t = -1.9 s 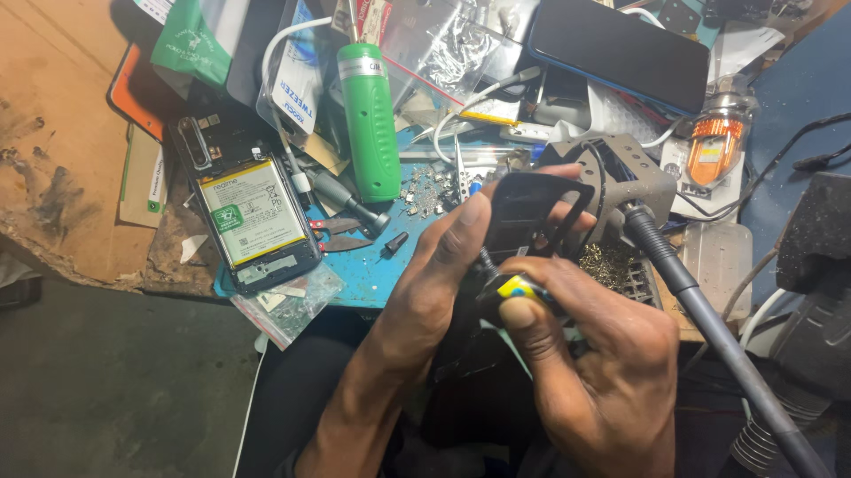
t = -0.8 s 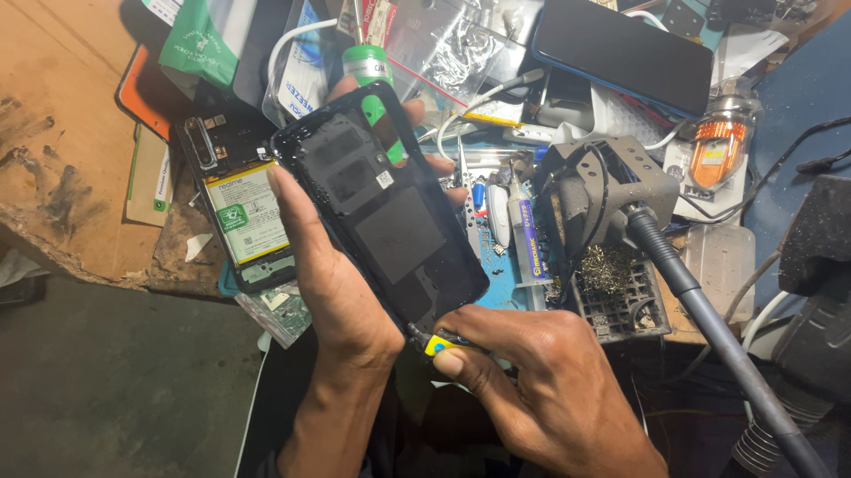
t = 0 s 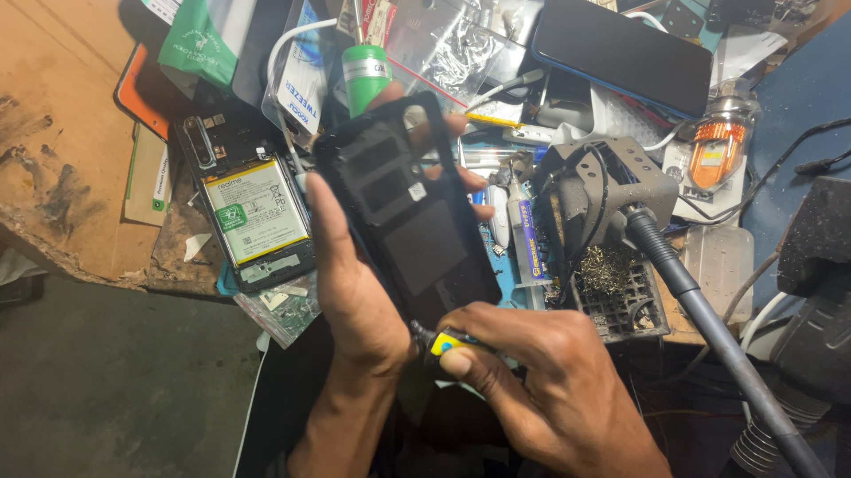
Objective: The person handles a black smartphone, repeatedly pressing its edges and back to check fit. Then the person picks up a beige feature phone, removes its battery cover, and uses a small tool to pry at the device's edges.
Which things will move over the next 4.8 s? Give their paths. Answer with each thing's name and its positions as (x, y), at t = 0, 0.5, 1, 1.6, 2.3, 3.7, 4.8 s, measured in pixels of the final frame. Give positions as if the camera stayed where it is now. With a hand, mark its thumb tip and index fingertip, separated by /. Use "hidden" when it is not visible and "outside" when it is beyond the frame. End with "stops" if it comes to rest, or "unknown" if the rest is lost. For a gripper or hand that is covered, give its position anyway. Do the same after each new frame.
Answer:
dark blue phone back cover: (408, 219) (443, 232) (369, 212) (388, 217) (299, 207) (397, 239) (482, 238)
black and yellow glue tube: (456, 349) (474, 338) (495, 321) (468, 351) (532, 284) hidden hidden
left hand: (297, 179)/(393, 105) (351, 185)/(455, 112) (244, 167)/(338, 91) (272, 170)/(371, 104) (163, 173)/(263, 98) (282, 172)/(406, 124) (288, 181)/(204, 146)
right hand: (448, 363)/(449, 339) (467, 350)/(463, 325) (484, 324)/(491, 321) (457, 359)/(459, 339) (528, 294)/(541, 217) (517, 257)/(497, 242) (596, 256)/(500, 214)

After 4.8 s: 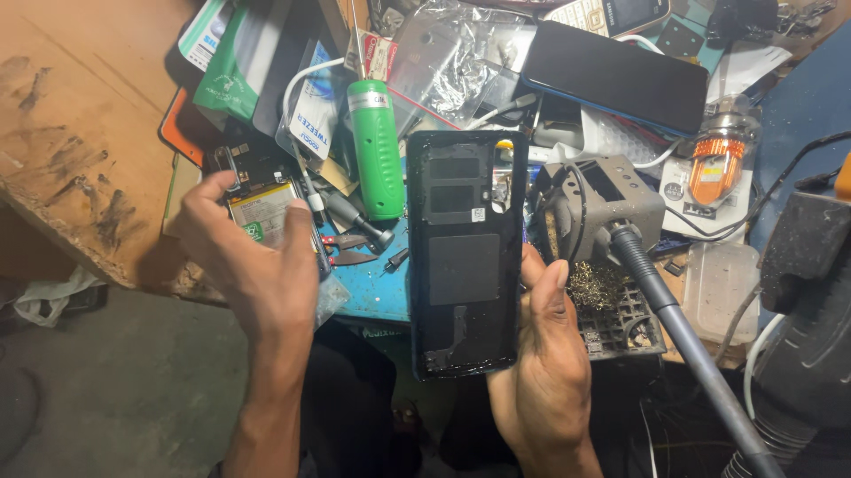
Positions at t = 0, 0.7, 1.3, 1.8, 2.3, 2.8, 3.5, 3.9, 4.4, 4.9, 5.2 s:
dark blue phone back cover: (464, 252) (468, 252) (487, 225) (527, 219) (552, 211) (469, 237) (445, 245) stops
black smartphone body: (266, 206) (270, 206) (287, 177) (366, 207) (382, 183) (413, 214) (431, 232) (436, 232) stops
left hand: (299, 203)/(228, 174) (319, 222)/(208, 176) (334, 204)/(214, 143) (345, 186)/(381, 162) (286, 163)/(388, 124) (351, 195)/(412, 152) (364, 209)/(418, 152) (371, 209)/(417, 150) (372, 211)/(417, 154) stops
right hand: (567, 268)/(482, 231) (571, 266)/(476, 232) (565, 266)/(478, 212) (583, 265)/(507, 215) (586, 271)/(537, 206) (454, 295)/(498, 221) (434, 305)/(479, 234) (432, 305)/(476, 237) (430, 307)/(474, 240) (431, 309)/(465, 242) (431, 309)/(461, 244)

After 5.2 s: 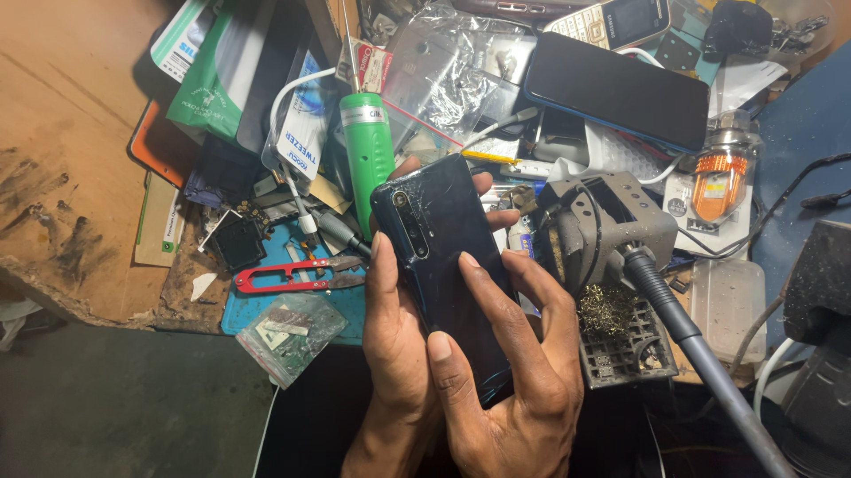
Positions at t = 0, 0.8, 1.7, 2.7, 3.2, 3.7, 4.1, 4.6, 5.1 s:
dark blue phone back cover: (447, 276) (458, 278) (430, 268) (417, 248) (430, 237) (443, 238) (451, 245) (444, 251) (435, 258)
black smartphone body: (447, 276) (458, 278) (430, 268) (417, 248) (430, 237) (443, 238) (451, 245) (444, 251) (435, 258)
left hand: (366, 237)/(422, 169) (375, 238)/(435, 166) (340, 211)/(417, 153) (378, 207)/(404, 150) (372, 199)/(404, 156) (392, 214)/(408, 189) (377, 213)/(409, 187) (363, 208)/(378, 196) (322, 198)/(372, 201)
right hand: (435, 341)/(466, 269) (437, 339)/(467, 278) (505, 316)/(526, 252) (499, 300)/(453, 292) (506, 297)/(458, 295) (516, 302)/(474, 282) (506, 301)/(482, 289) (503, 304)/(480, 292) (499, 307)/(477, 300)

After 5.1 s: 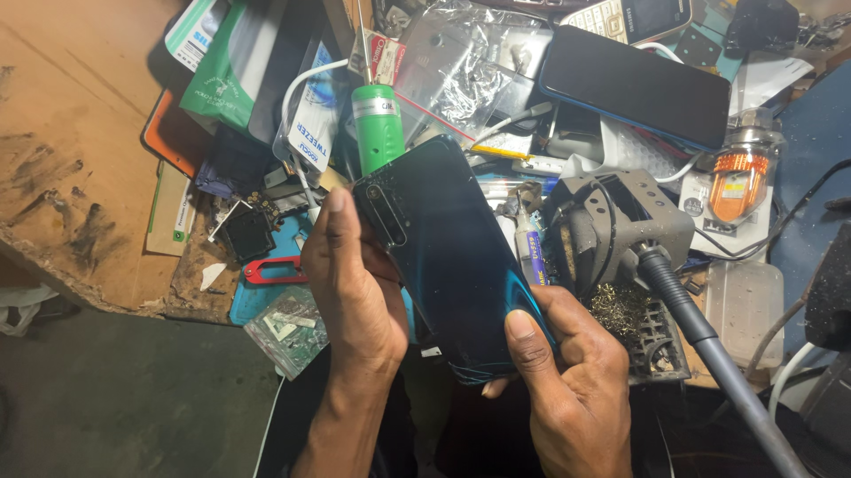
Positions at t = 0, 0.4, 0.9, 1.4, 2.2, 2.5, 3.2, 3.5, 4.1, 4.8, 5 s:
dark blue phone back cover: (448, 259) (445, 264) (467, 286) (462, 289) (460, 287) (456, 288) (466, 291) (463, 293) (443, 281) (433, 274) (431, 266)
black smartphone body: (448, 259) (445, 264) (467, 286) (462, 289) (460, 287) (456, 288) (466, 291) (463, 293) (443, 281) (433, 274) (431, 266)
left hand: (337, 196)/(386, 201) (342, 195)/(365, 241) (354, 201)/(405, 184) (402, 202)/(410, 190) (406, 207)/(404, 182) (448, 214)/(425, 189) (463, 228)/(436, 197) (445, 221)/(425, 197) (385, 201)/(376, 187) (357, 197)/(353, 187) (351, 193)/(350, 184)
right hand: (513, 309)/(490, 302) (510, 316)/(488, 305) (506, 314)/(494, 301) (499, 318)/(492, 309) (493, 325)/(490, 312) (481, 332)/(483, 311) (490, 323)/(493, 311) (490, 324)/(489, 316) (500, 320)/(498, 309) (507, 323)/(508, 288) (501, 324)/(548, 250)

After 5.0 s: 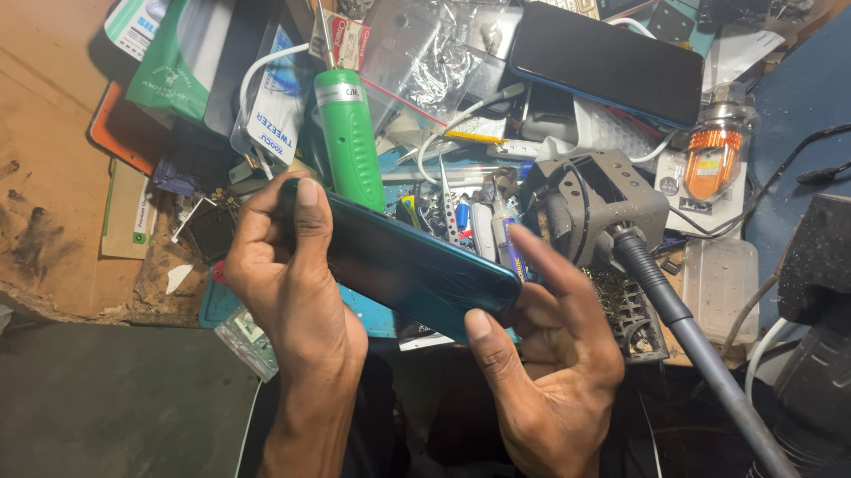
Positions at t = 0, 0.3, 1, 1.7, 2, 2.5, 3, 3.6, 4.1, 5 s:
dark blue phone back cover: (399, 260) (406, 264) (412, 267) (458, 266) (428, 263) (492, 303) (478, 314) (444, 301) (437, 305) (438, 306)
black smartphone body: (399, 260) (406, 264) (412, 267) (458, 266) (428, 263) (492, 303) (478, 314) (444, 301) (437, 305) (438, 306)
left hand: (311, 186)/(311, 177) (325, 187)/(308, 169) (327, 190)/(310, 171) (546, 300)/(537, 257) (560, 306)/(543, 276) (470, 286)/(445, 264) (484, 247)/(478, 223) (428, 220)/(425, 185) (462, 233)/(446, 213) (469, 227)/(457, 212)
right hand: (474, 318)/(519, 238) (481, 315)/(510, 253) (485, 314)/(525, 250) (502, 317)/(510, 290) (507, 320)/(505, 288) (501, 348)/(515, 287) (507, 313)/(502, 291) (455, 309)/(476, 281) (441, 320)/(449, 285) (459, 312)/(452, 281)

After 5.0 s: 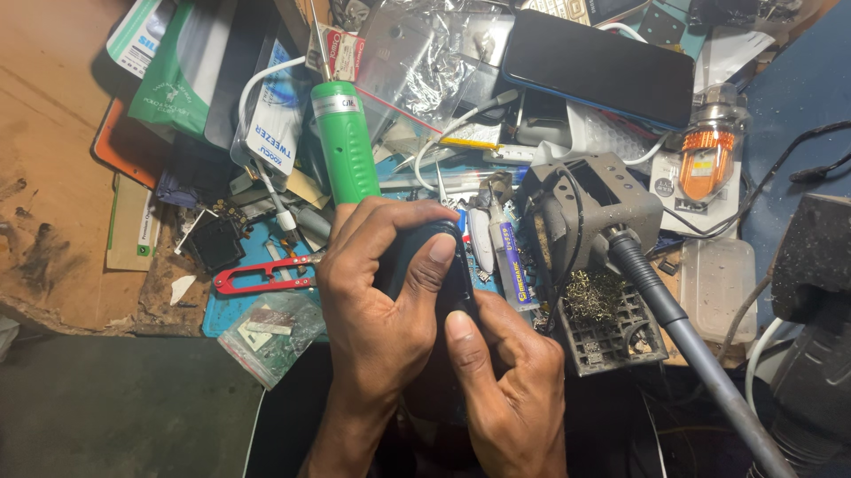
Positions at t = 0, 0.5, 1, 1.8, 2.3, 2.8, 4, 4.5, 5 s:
dark blue phone back cover: (432, 312) (438, 318) (434, 311) (417, 299) (400, 291) (393, 282) (390, 282) (401, 282) (480, 351)
black smartphone body: (432, 312) (438, 318) (434, 311) (417, 299) (400, 291) (393, 282) (390, 282) (401, 282) (480, 351)
left hand: (459, 233)/(448, 219) (465, 237)/(455, 218) (488, 255)/(451, 209) (403, 222)/(374, 189) (368, 214)/(342, 191) (338, 205)/(315, 184) (314, 203)/(296, 187) (300, 212)/(295, 194) (489, 271)/(469, 244)
right hand: (453, 317)/(447, 287) (462, 312)/(448, 318) (472, 316)/(450, 295) (454, 328)/(444, 298) (434, 332)/(430, 300) (447, 333)/(439, 289) (474, 330)/(448, 291) (445, 343)/(454, 295) (495, 327)/(513, 305)

